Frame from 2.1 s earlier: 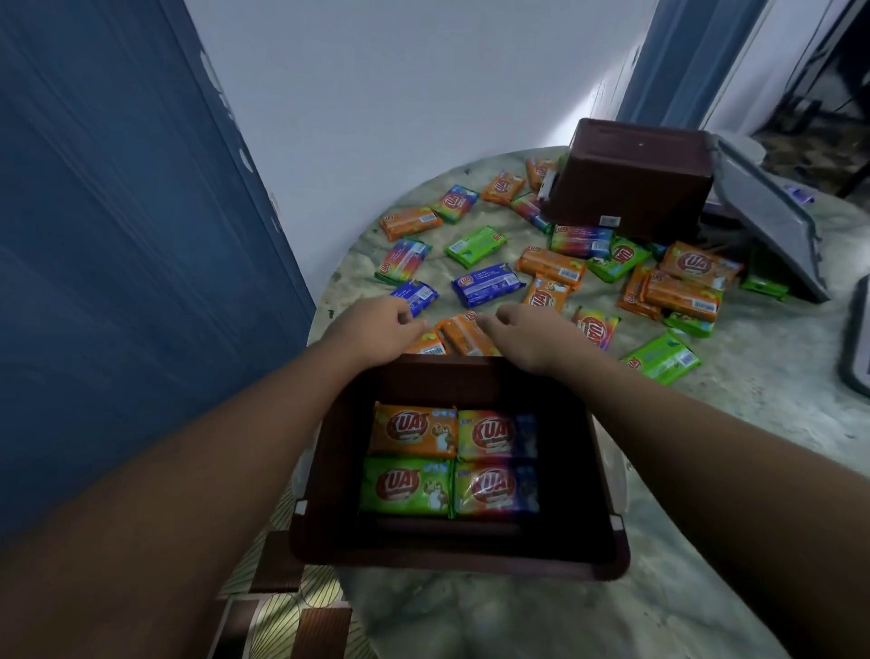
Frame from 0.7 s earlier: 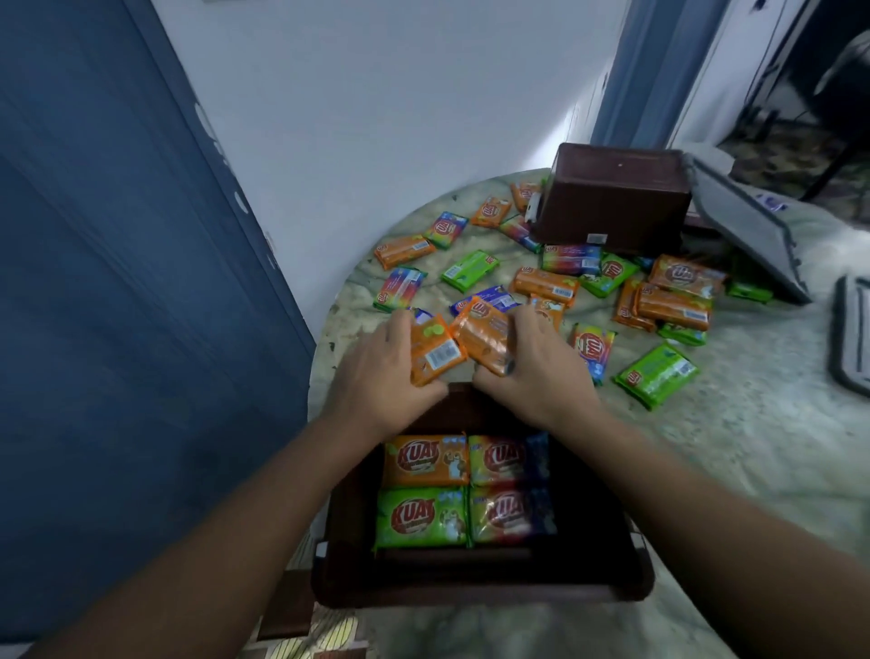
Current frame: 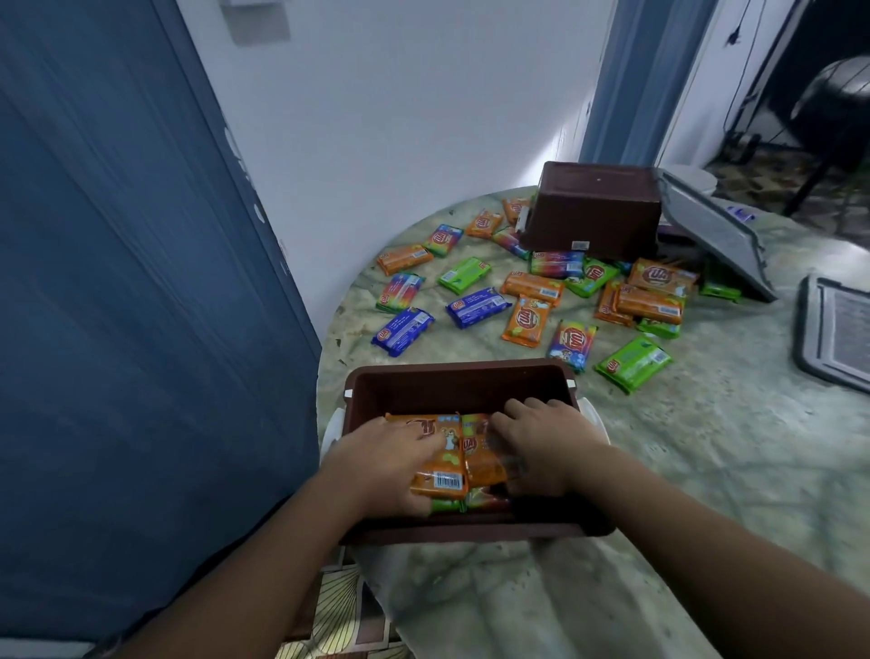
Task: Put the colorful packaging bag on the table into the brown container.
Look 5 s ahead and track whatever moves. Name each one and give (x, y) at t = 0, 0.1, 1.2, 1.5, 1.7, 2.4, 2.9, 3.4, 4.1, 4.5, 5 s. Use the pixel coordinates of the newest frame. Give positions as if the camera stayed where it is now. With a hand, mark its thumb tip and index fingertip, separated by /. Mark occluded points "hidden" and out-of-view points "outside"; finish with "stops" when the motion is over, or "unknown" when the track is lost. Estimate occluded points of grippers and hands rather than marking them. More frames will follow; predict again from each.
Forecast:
brown plastic container: (469, 452) (469, 452) (469, 452) (469, 452) (469, 452) (469, 452) (469, 452) (470, 455) (445, 406) stops
orange KUAT packet: (435, 476) (435, 472) (431, 483) (433, 483) (433, 482) (431, 480) (429, 480) (404, 445) stops
orange KUAT packet: (485, 459) (487, 460) (485, 461) (478, 445) (481, 458) (488, 478) (486, 480) (480, 447) stops
left hand: (442, 500)/(443, 442) (442, 492)/(440, 453) (424, 512)/(443, 442) (431, 510)/(445, 442) (434, 506)/(444, 443) (432, 508)/(440, 448) (439, 505)/(442, 444) (424, 391)/(409, 350) (404, 344)/(394, 328) (404, 344)/(394, 324) (414, 344)/(404, 326)
right hand: (497, 480)/(489, 416) (499, 482)/(491, 419) (496, 487)/(489, 423) (488, 450)/(485, 434) (490, 444)/(477, 424) (509, 505)/(473, 438) (496, 498)/(478, 439) (488, 390)/(488, 350) (464, 347)/(468, 329) (463, 346)/(468, 329) (455, 348)/(467, 331)

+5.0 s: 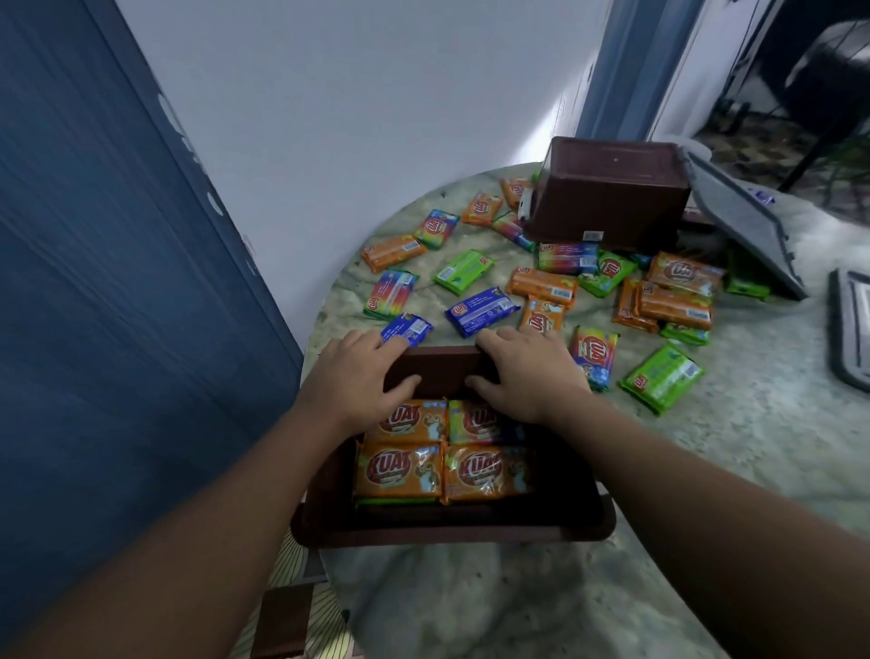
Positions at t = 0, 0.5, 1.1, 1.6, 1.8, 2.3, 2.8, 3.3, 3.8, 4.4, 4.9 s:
blue KUAT packet: (406, 329) (406, 329) (419, 332) (424, 304) (419, 285) (420, 384) (432, 407) (427, 419) (420, 416) stops
blue KUAT packet: (481, 310) (481, 310) (468, 317) (461, 304) (464, 290) (476, 362) (480, 411) (480, 415) stops
left hand: (416, 372)/(402, 348) (426, 306)/(398, 335) (410, 356)/(397, 319) (435, 330)/(402, 289) (434, 311)/(403, 267) (428, 419)/(418, 350) (430, 411)/(433, 388) (429, 396)/(439, 370) (414, 433)/(428, 397) stops
right hand: (466, 376)/(479, 353) (480, 310)/(488, 325) (493, 337)/(466, 292) (453, 330)/(466, 286) (452, 317)/(472, 274) (467, 397)/(474, 325) (478, 434)/(469, 364) (476, 437)/(470, 374) (470, 425)/(469, 379) (471, 405)/(466, 374) (480, 430)/(464, 378)

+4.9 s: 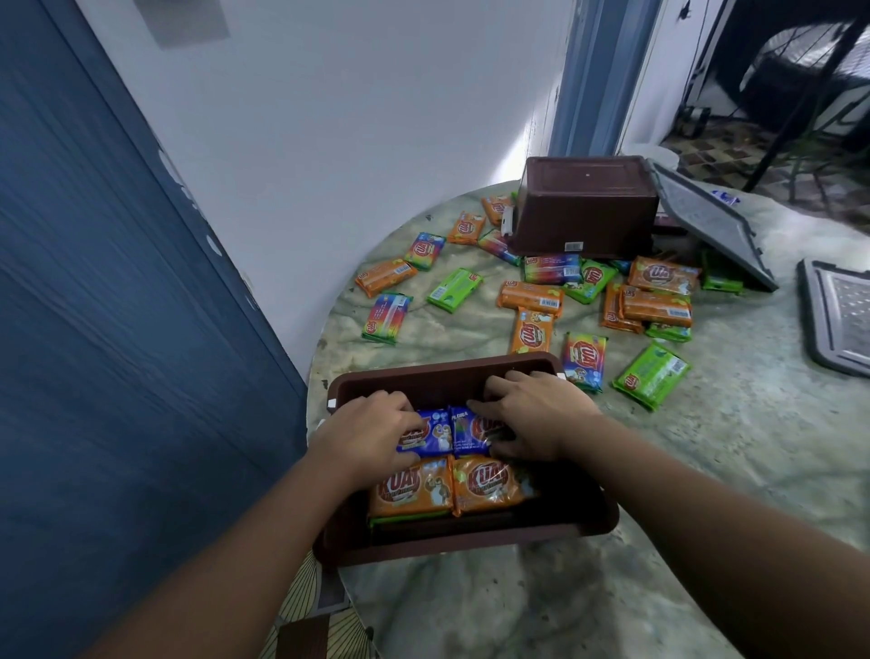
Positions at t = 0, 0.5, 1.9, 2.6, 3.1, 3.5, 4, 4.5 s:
brown plastic container: (461, 459) (460, 464) (587, 470) stops
blue KUAT packet: (424, 432) (546, 422) stops
blue KUAT packet: (477, 428) (630, 447) stops
rainbow KUAT packet: (585, 360) (585, 360) (585, 360) (579, 381) (600, 325) (570, 327) (542, 454) (534, 471)
green KUAT packet: (651, 375) (651, 375) (651, 375) (640, 378) (641, 333) (640, 340) (610, 476) (604, 480)
left hand: (427, 449)/(428, 409) (394, 381)/(347, 373) (591, 334)/(580, 330) (571, 360)/(613, 360) (603, 351)/(600, 302) (579, 360)/(575, 296) (550, 489)/(562, 420) (538, 505)/(555, 437)
right hand: (484, 441)/(464, 392) (503, 375)/(526, 355) (681, 350)/(673, 381) (664, 394)/(630, 355) (628, 362)/(657, 322) (617, 364)/(658, 322) (603, 508)/(612, 433) (595, 508)/(600, 432)

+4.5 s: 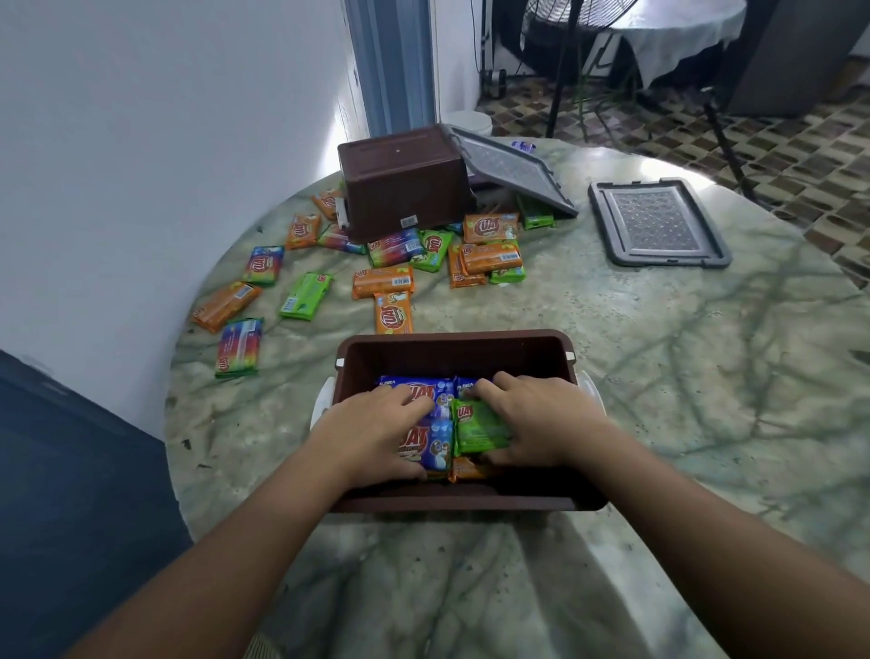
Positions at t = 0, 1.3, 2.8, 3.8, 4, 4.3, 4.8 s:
brown plastic container: (457, 423) (457, 423) (459, 424) (320, 439) stops
rainbow KUAT packet: (424, 443) (423, 446) (288, 478) stops
green KUAT packet: (480, 425) (489, 443) (376, 446) stops
orange KUAT packet: (393, 314) (393, 314) (393, 314) (393, 314) (393, 314) (393, 314) (373, 311)
left hand: (430, 474)/(429, 405) (427, 478)/(426, 420) (355, 363)/(342, 367) (216, 419)/(180, 415) (218, 355)/(184, 349) (237, 335)/(225, 341) (260, 350)/(207, 331)
right hand: (477, 454)/(465, 385) (474, 418)/(477, 410) (558, 361)/(560, 353) (385, 329)/(399, 337) (360, 296)/(378, 311) (351, 315)/(377, 305) (382, 344)/(383, 292)

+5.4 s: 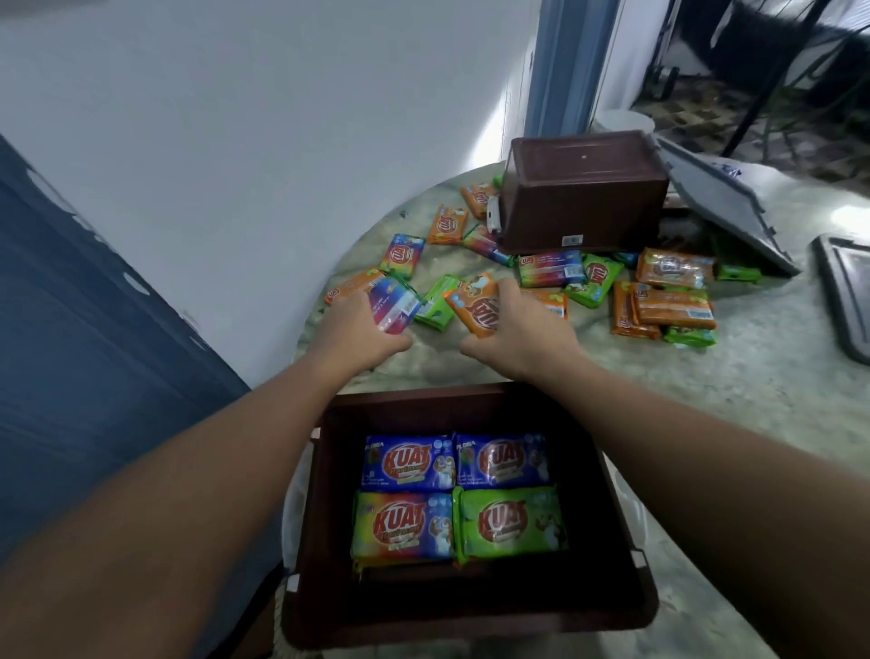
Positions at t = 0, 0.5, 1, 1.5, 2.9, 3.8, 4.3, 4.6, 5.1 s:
brown plastic container: (464, 516) (464, 516) (464, 516) (464, 516) (464, 516) (464, 516) (461, 504) (439, 457) (410, 403)
rainbow KUAT packet: (391, 304) (420, 418) (433, 459) (425, 462) (422, 462) (420, 465) (369, 361) stops
orange KUAT packet: (476, 304) (494, 400) (491, 440) (488, 441) (487, 427) (477, 432) (465, 394) stops
left hand: (413, 342)/(387, 322) (427, 473)/(396, 397) (429, 487)/(424, 438) (414, 443)/(416, 412) (427, 485)/(422, 435) (437, 490)/(413, 438) (383, 409)/(345, 403) (370, 376)/(333, 373) (354, 327)/(324, 318)
right hand: (460, 342)/(495, 305) (494, 458)/(505, 369) (500, 495)/(483, 404) (502, 498)/(484, 412) (506, 487)/(485, 398) (471, 479)/(504, 415) (506, 407)/(509, 380) (481, 370)/(486, 346) (453, 333)/(461, 309)

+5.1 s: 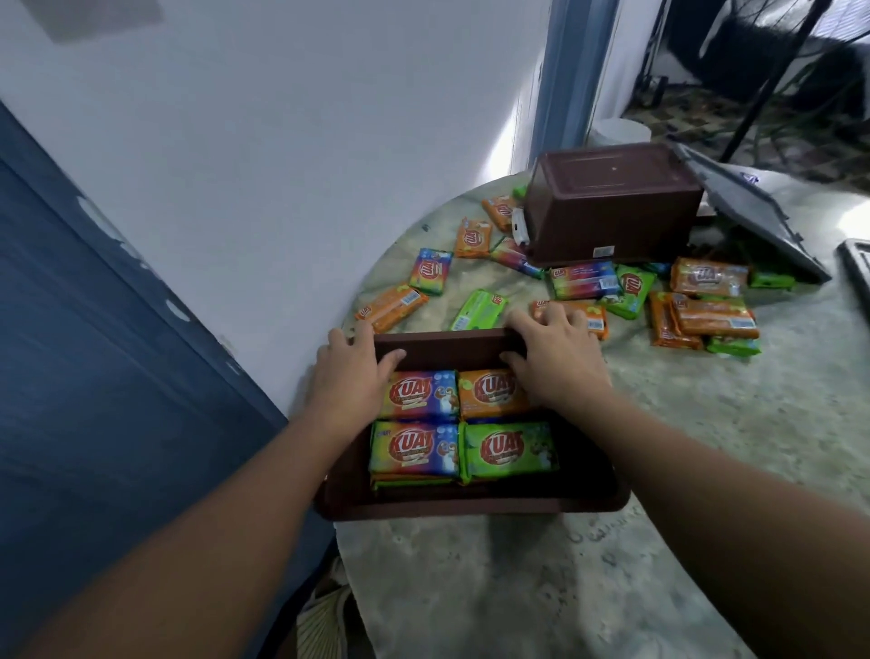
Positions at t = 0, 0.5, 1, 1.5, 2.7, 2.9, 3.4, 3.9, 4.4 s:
orange KUAT packet: (390, 307) (390, 307) (390, 307) (405, 301) (427, 409) (431, 418) (437, 411) (432, 436) (429, 444)
green KUAT packet: (478, 311) (478, 311) (478, 311) (469, 325) (492, 394) (496, 420) stops
left hand: (402, 349)/(368, 339) (406, 364)/(400, 326) (419, 287)/(402, 308) (406, 326)/(380, 288) (428, 446)/(417, 379) (434, 450)/(426, 386) (434, 433)/(422, 406) (438, 417)/(433, 407) (434, 478)/(445, 410)
right hand: (504, 351)/(510, 327) (498, 347)/(510, 329) (479, 303)/(475, 299) (495, 321)/(455, 305) (486, 436)/(486, 362) (493, 458)/(494, 384) stops

